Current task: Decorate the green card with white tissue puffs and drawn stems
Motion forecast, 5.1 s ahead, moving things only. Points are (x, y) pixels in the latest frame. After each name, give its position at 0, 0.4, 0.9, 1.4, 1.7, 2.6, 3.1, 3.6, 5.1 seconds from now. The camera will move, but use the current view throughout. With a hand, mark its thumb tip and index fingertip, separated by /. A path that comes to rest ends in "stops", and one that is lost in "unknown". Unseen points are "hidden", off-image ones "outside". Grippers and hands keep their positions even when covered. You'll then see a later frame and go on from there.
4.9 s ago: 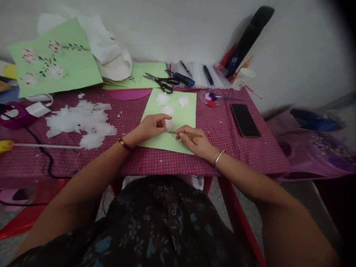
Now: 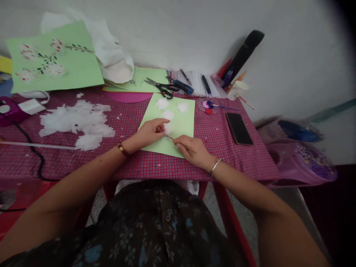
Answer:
thin wooden stick: (181, 145) (176, 147) (174, 150) (172, 147) (172, 145) (184, 150) (199, 137) (179, 147) (179, 147)
left hand: (164, 133)/(170, 123) (164, 132)/(169, 124) (159, 125)/(160, 122) (158, 126)/(160, 124) (159, 127)/(160, 124) (159, 124)/(160, 122) (165, 132)/(167, 124) (164, 129)/(166, 123) (164, 129)/(169, 123)
right hand: (178, 145)/(172, 144) (176, 147)/(171, 147) (174, 153)/(169, 149) (173, 150)/(166, 142) (172, 148)/(165, 140) (183, 152)/(172, 146) (196, 140)/(184, 132) (179, 150)/(170, 145) (176, 147)/(168, 142)

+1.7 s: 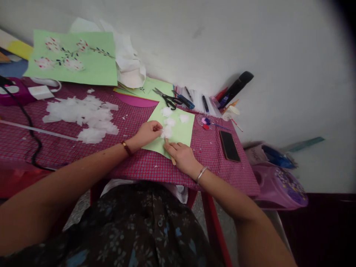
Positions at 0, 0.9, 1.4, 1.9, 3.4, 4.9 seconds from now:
thin wooden stick: (170, 151) (183, 156) (197, 147) (178, 153) (177, 154) (195, 139)
left hand: (161, 132)/(162, 131) (162, 130)/(163, 128) (166, 138)/(169, 132) (165, 135)/(168, 131) (165, 135)/(170, 131) (163, 135)/(172, 129)
right hand: (170, 154)/(164, 146) (181, 159)/(172, 152) (194, 149)/(185, 141) (178, 155)/(171, 150) (174, 153)/(167, 148) (189, 140)/(182, 136)

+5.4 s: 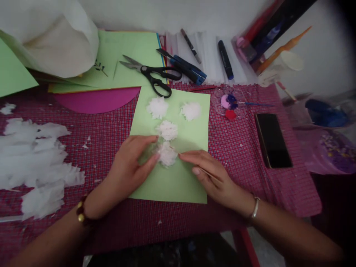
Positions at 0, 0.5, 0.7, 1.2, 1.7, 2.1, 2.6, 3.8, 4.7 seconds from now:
thin wooden stick: (205, 171) (206, 169) (203, 173) (222, 165) (233, 150) (228, 164) (222, 171) stops
black-handled scissors: (151, 73) (151, 73) (151, 73) (151, 73) (151, 73) (151, 73) (151, 73) hidden (205, 159)
left hand: (157, 155)/(158, 142) (160, 172)/(169, 164) (161, 166)/(165, 149) (158, 162)/(159, 142) (171, 178)/(177, 162) (157, 162)/(161, 149) (162, 205)/(163, 197) (138, 164)/(137, 165) (168, 159)/(166, 159)
right hand: (194, 171)/(180, 160) (197, 172)/(184, 163) (193, 172)/(182, 163) (206, 162)/(195, 153) (218, 145)/(208, 139) (224, 158)/(214, 149) (213, 135)/(201, 123) unknown

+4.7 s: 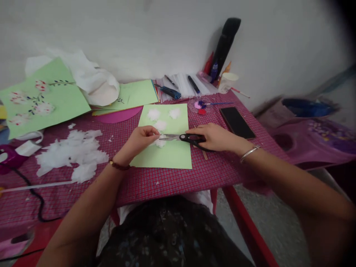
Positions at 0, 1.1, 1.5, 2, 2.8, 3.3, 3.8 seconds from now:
black-handled scissors: (186, 138) (194, 130) (177, 159) (154, 170) (156, 173) (155, 168) (157, 168)
small white tissue scraps: hidden (133, 131) hidden hidden (118, 135) stops
left hand: (160, 137)/(159, 139) (133, 133)/(132, 128) (145, 146)/(148, 142) (145, 143)/(148, 145) (151, 140)/(155, 138) (150, 140)/(152, 140) (151, 139)/(152, 143)
right hand: (200, 142)/(184, 134) (201, 141)/(194, 127) (177, 170)/(177, 169) (154, 173)/(161, 185) (154, 176)/(161, 188) (151, 170)/(157, 182) (153, 169)/(157, 180)

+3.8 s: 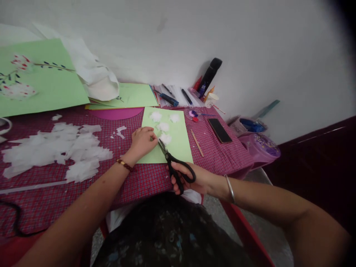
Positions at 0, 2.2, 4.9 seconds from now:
black-handled scissors: (172, 161) (186, 133) (192, 149)
left hand: (156, 138)/(155, 142) (140, 185)/(144, 176) unknown
right hand: (169, 162)/(170, 173) (191, 134)/(186, 136) (195, 158)/(191, 149)

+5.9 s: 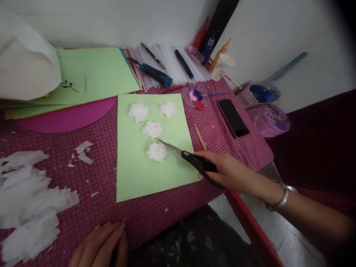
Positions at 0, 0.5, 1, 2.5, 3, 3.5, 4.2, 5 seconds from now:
black-handled scissors: (191, 159) (200, 166) (158, 162) (138, 142) (101, 126) (77, 127) stops
small white tissue scraps: (83, 152) (83, 152) (83, 152) outside outside outside stops
left hand: (117, 233)/(121, 230) (126, 234)/(128, 232) (125, 233)/(129, 219) outside outside (71, 184)/(84, 173) (142, 179)/(138, 167) (140, 208)/(148, 199)
right hand: (200, 174)/(190, 158) (216, 175)/(199, 159) (168, 183)/(151, 163) (152, 155)/(134, 141) (108, 148)/(100, 130) (98, 206)/(89, 194) (208, 151)/(198, 150) (177, 145)/(173, 142)

